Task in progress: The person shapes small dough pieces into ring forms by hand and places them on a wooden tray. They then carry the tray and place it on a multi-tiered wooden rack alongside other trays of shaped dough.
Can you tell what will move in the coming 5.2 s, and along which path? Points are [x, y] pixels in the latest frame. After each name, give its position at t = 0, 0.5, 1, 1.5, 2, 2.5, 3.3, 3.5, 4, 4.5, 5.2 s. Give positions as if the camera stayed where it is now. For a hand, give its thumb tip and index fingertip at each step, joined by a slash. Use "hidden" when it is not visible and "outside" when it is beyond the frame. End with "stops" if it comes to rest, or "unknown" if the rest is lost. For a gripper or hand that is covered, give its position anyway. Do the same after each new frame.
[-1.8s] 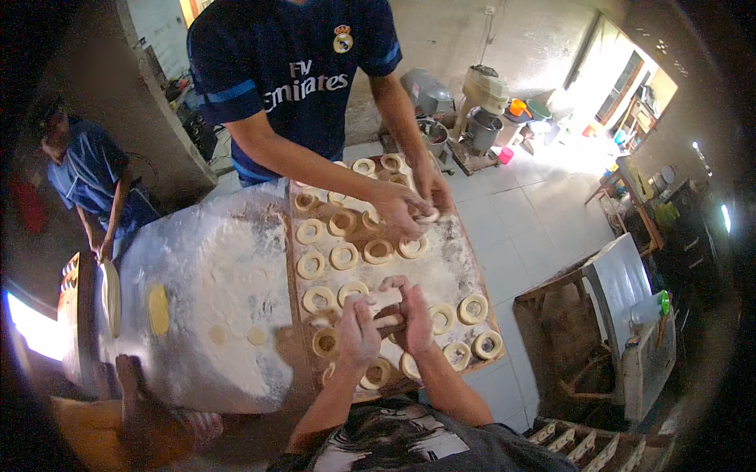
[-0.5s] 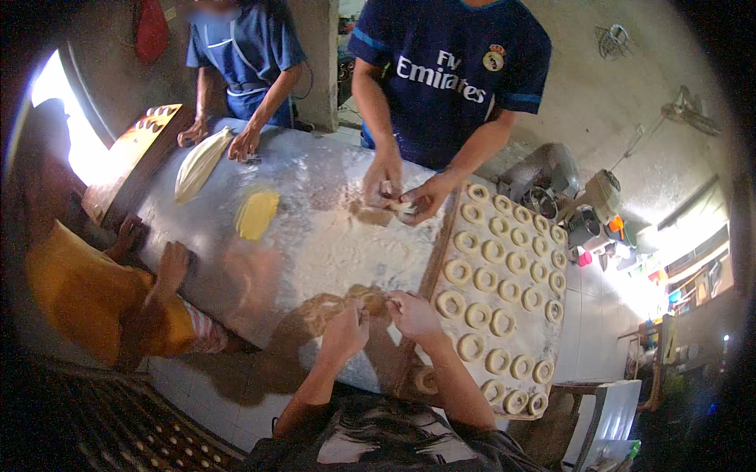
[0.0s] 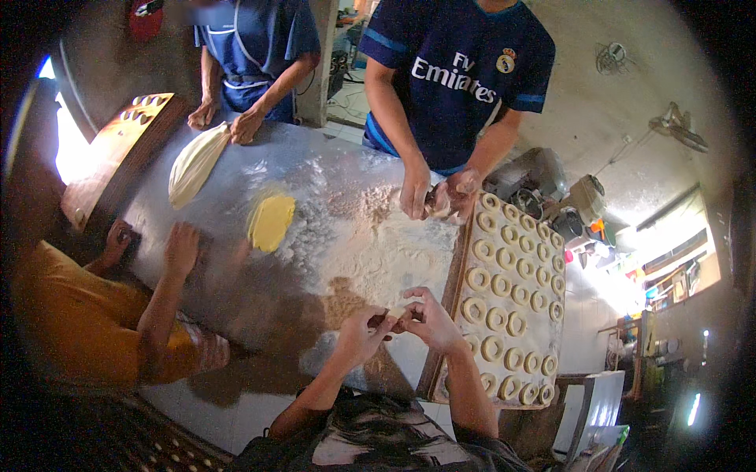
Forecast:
wooden tray of dough rings: [508, 300] [508, 300] [508, 300] [508, 300] [508, 300] [508, 300] [507, 297] [511, 300] [558, 319] [649, 330] [690, 400]
raw dough ring: [396, 316] [528, 310] [615, 323] [688, 344] [674, 344] [632, 340] [629, 395] [629, 395] [629, 395] [629, 395] hidden
left hand: [393, 321]/[388, 316] [373, 305]/[368, 292] [415, 312]/[413, 311] [523, 333]/[521, 332] [570, 336]/[566, 327] [541, 337]/[547, 303] [438, 339]/[411, 338] [440, 338]/[411, 333] [500, 379]/[489, 358] [619, 440]/[633, 382] unknown
right hand: [400, 322]/[404, 297] [386, 316]/[391, 285] [433, 323]/[434, 291] [548, 333]/[534, 316] [579, 332]/[568, 318] [544, 330]/[563, 313] [560, 347]/[546, 352] [567, 348]/[546, 352] [621, 366]/[589, 361] [674, 369]/[667, 357] unknown

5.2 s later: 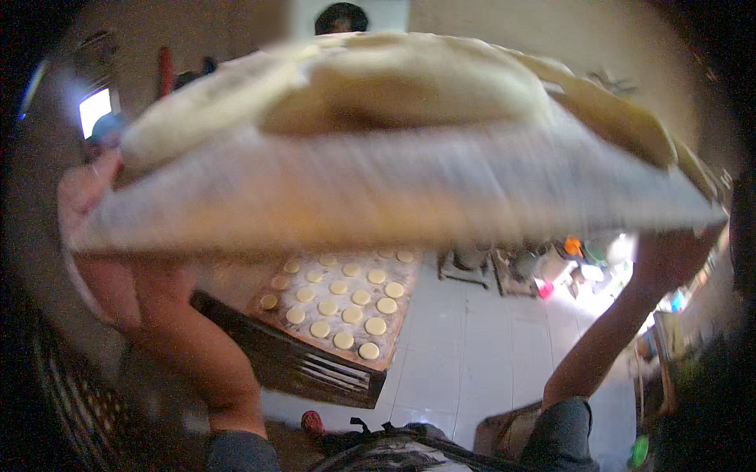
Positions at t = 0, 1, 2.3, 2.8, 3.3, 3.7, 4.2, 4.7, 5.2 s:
right hand: [621, 180]/[646, 159] [146, 428]/[133, 406] [82, 400]/[84, 397] [80, 408]/[81, 405] [78, 409]/[79, 407] [76, 401]/[77, 402] [73, 417]/[77, 419] unknown

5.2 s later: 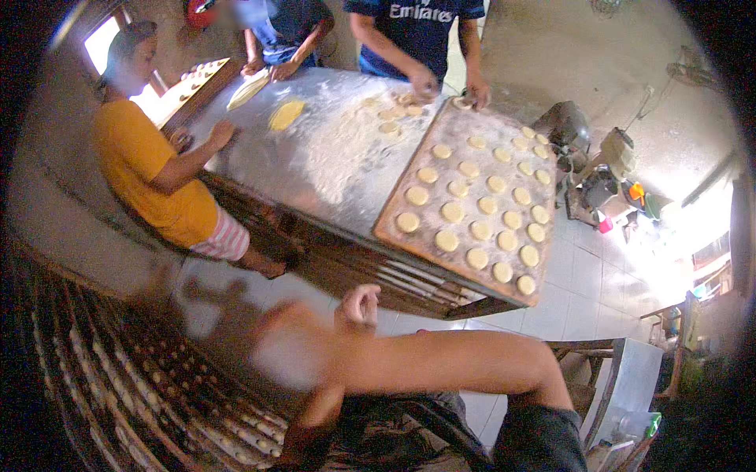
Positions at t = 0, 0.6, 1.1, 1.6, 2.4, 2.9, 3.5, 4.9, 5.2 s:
small round dough piece: [446, 241] [448, 246] [357, 173] [357, 179] [328, 190] [351, 227] [335, 266] [308, 295] [310, 297]
small round dough piece: [408, 222] [413, 239] [359, 220] [328, 180] [311, 206] stops
left hand: [373, 300]/[373, 293] [411, 242]/[407, 231] [360, 219]/[363, 212] [324, 181]/[326, 167] [331, 184]/[331, 173] [349, 203]/[355, 203] [348, 258]/[348, 257] [318, 287]/[319, 285] [321, 288]/[322, 284]
right hand: [324, 344]/[317, 328] [442, 253]/[442, 244] [358, 169]/[362, 164] [356, 182]/[364, 174] [335, 196]/[346, 172] [363, 213]/[374, 199] [380, 295]/[402, 272] [355, 332]/[367, 312] [357, 331]/[371, 306]

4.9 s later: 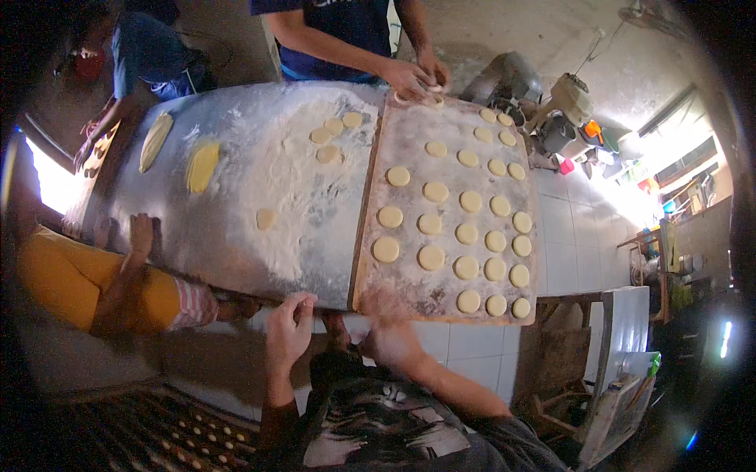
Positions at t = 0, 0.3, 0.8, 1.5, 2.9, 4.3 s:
small round dough piece: [300, 313] [304, 315] [297, 324] [338, 316] [343, 268] [385, 283]
left hand: [308, 303]/[307, 299] [313, 304]/[312, 299] [307, 313]/[307, 310] [321, 293]/[334, 292] [335, 256]/[341, 246] [382, 262]/[370, 235]
right hand: [359, 333]/[362, 310] [360, 331]/[364, 302] [364, 315]/[364, 299] [352, 328]/[352, 296] [342, 260]/[360, 235] [415, 281]/[427, 258]

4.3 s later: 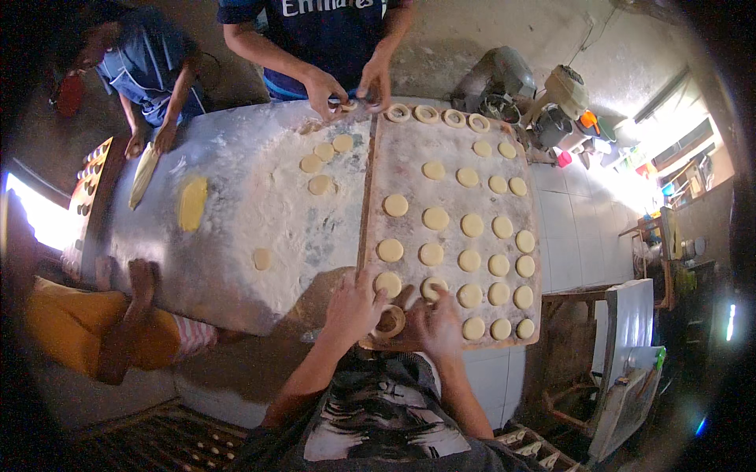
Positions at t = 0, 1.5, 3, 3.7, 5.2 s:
small round dough piece: [435, 289] [257, 228] [413, 291] [426, 332] [426, 332]
small round dough piece: [390, 250] [390, 250] [390, 250] [389, 293] [263, 216]
small round dough piece: [431, 254] [431, 254] [431, 254] [436, 300] [282, 221]
left hand: [384, 298]/[370, 271] [269, 241]/[264, 227] [418, 272]/[420, 258] [417, 323]/[417, 282] [277, 231]/[274, 220]
right hand: [418, 314]/[429, 290] [281, 226]/[293, 199] [444, 284]/[433, 254] [436, 320]/[462, 286] [281, 228]/[288, 212]

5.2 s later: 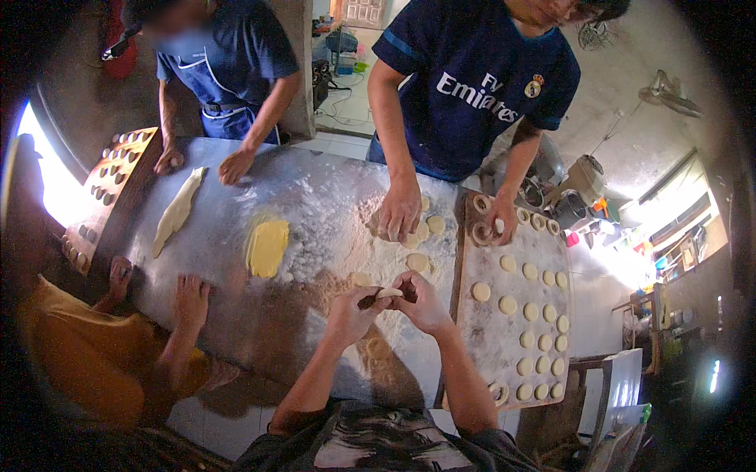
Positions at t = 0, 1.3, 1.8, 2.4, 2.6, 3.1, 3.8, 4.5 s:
small round dough piece: [374, 348] [374, 348] [374, 348] [374, 348] [374, 348] [362, 348] [388, 321] [449, 329]
small round dough piece: [389, 294] [481, 336] [506, 351] [479, 347] [481, 342] [475, 351] [475, 351] hidden
left hand: [386, 304]/[379, 291] [471, 318]/[473, 322] [495, 336]/[489, 327] [459, 346]/[458, 315] [457, 349]/[460, 317] [362, 359]/[351, 358] [383, 328]/[376, 315] [429, 333]/[426, 313]
right hand: [388, 301]/[395, 286] [490, 325]/[485, 302] [507, 330]/[500, 311] [471, 345]/[492, 311] [470, 342]/[489, 310] [373, 346]/[375, 328] [387, 307]/[397, 283] [450, 338]/[455, 304]

